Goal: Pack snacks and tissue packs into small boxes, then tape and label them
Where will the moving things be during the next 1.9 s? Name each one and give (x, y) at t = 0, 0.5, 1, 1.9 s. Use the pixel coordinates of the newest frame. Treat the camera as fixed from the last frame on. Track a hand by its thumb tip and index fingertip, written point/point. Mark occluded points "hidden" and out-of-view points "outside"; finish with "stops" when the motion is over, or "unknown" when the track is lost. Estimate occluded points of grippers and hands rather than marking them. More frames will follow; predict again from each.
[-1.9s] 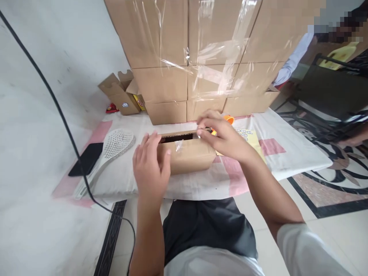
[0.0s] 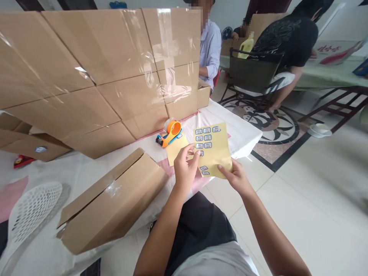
small cardboard box: (112, 203) (112, 203) (112, 203) (136, 191)
yellow label sheet: (212, 150) (207, 154) (202, 143) (206, 140)
small blue and white label: (200, 146) (195, 151) (182, 168) (166, 166)
left hand: (198, 151)/(194, 145) (193, 152)/(195, 154) (179, 169)/(173, 164) (120, 215)/(123, 180)
right hand: (218, 165)/(215, 159) (212, 164)/(210, 160) (206, 139)/(209, 131) (168, 164)/(170, 170)

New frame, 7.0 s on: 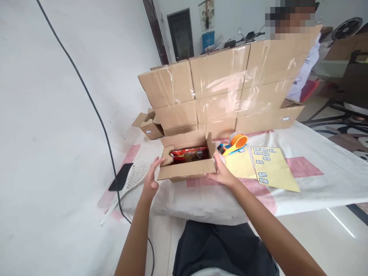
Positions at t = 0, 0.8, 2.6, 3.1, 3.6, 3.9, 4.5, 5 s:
small cardboard box: (187, 157) (193, 158) (191, 162) (191, 162) (189, 165) (186, 165) (185, 162) (180, 160)
orange and blue tape dispenser: (233, 144) (233, 144) (268, 155) (233, 140) stops
strip of clear tape: hidden hidden hidden (227, 167) (197, 152) (181, 158) (182, 156) (182, 154)
left hand: (155, 177)/(160, 157) (186, 163)/(180, 152) (237, 179)/(229, 181) (224, 174)/(215, 178) (184, 163)/(176, 151) (184, 165)/(177, 149) (187, 167)/(188, 155) (241, 183)/(243, 179)
right hand: (202, 173)/(207, 147) (217, 155)/(217, 142) (279, 145)/(270, 153) (233, 152)/(230, 152) (196, 143)/(201, 151) (180, 149)/(182, 150) (228, 139)/(232, 135) (271, 170)/(283, 157)

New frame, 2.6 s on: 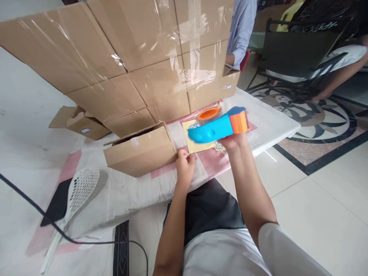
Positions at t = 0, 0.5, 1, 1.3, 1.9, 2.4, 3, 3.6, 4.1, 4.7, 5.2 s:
small cardboard box: (141, 151) (141, 151) (139, 160) (142, 160) (140, 157) (136, 155) stops
yellow label sheet: (219, 144) (219, 144) (219, 144) (219, 144) (219, 144) (220, 135) (223, 131) (223, 141) (215, 141) (218, 146) (219, 145)
orange and blue tape dispenser: (217, 125) (189, 119) stops
small blue and white label: hidden hidden hidden hidden hidden hidden (213, 151) (215, 159) (205, 154) (211, 155) (212, 156)
strip of clear tape: hidden (181, 148) (139, 142) (130, 155) (130, 152) stops
left hand: (195, 156)/(188, 161) (179, 156)/(171, 163) (130, 160)/(115, 148) (135, 161)/(122, 146) (138, 162)/(137, 148) (197, 160)/(198, 154) (212, 148)/(204, 143) (212, 160)/(216, 157) (205, 152)/(201, 150) (210, 153)/(213, 154) (210, 152)/(210, 149)
right hand: (222, 112)/(218, 123) (184, 130)/(184, 132) (134, 132)/(144, 140) (125, 144)/(130, 145) (181, 118)/(184, 113) (224, 138)/(232, 124) (235, 147)/(226, 148) (217, 159)/(218, 168) (219, 153)/(222, 163) (222, 158)/(227, 165) (224, 157)/(225, 161)

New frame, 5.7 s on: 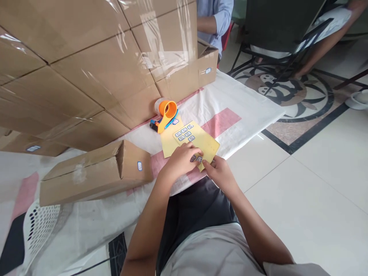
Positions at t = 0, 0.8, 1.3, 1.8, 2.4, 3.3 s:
small blue and white label: (194, 159) (185, 167) (177, 175) (152, 183) (147, 168) (142, 166)
left hand: (197, 160)/(202, 158) (197, 159)/(196, 163) (175, 175)/(173, 174) (146, 184)/(143, 186) (105, 191)/(103, 180) (102, 187)/(104, 170)
right hand: (202, 160)/(204, 164) (205, 154)/(206, 158) (184, 180)/(180, 180) (156, 182)/(155, 187) (147, 167)/(153, 171) (137, 164)/(145, 169)

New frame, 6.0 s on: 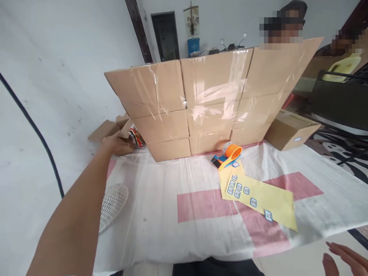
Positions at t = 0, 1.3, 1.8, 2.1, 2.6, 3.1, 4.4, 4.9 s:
small cardboard box: hidden hidden hidden (180, 188) (194, 212) (197, 210) (192, 217) (192, 217)
orange and blue tape dispenser: (227, 155) (227, 155) (227, 155) (227, 155) (227, 155) (227, 155) (302, 173) (264, 164)
yellow snack box: hidden (103, 138) (111, 131) (128, 145) (185, 193) hidden hidden hidden

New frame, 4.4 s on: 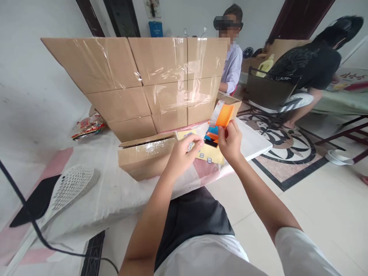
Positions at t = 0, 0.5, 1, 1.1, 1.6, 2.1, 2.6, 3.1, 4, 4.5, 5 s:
small cardboard box: (148, 156) (148, 156) (148, 156) (148, 156) (157, 155) (155, 154) (154, 153) (155, 153) (152, 153) (152, 153) (156, 151)
yellow label sheet: (208, 154) (208, 154) (208, 154) (208, 154) (208, 154) (208, 154) (208, 154) (208, 154) (208, 152) (215, 144) (215, 144)
orange and blue tape dispenser: (220, 124) (204, 125) (192, 126) stops
small blue and white label: hidden hidden hidden hidden hidden hidden hidden hidden hidden (192, 171) (177, 146)
strip of clear tape: hidden hidden (183, 155) (184, 151) (143, 144) (150, 142) (148, 143) (149, 142) (149, 146) (149, 146) hidden
left hand: (204, 143)/(204, 146) (201, 151)/(195, 152) (185, 157)/(177, 162) (183, 158)/(175, 163) (142, 151)/(139, 141) (154, 157)/(153, 150) (154, 157)/(151, 150) (153, 156)/(150, 147) (207, 165)/(209, 164) (189, 174)/(195, 169) (155, 156)/(152, 142)

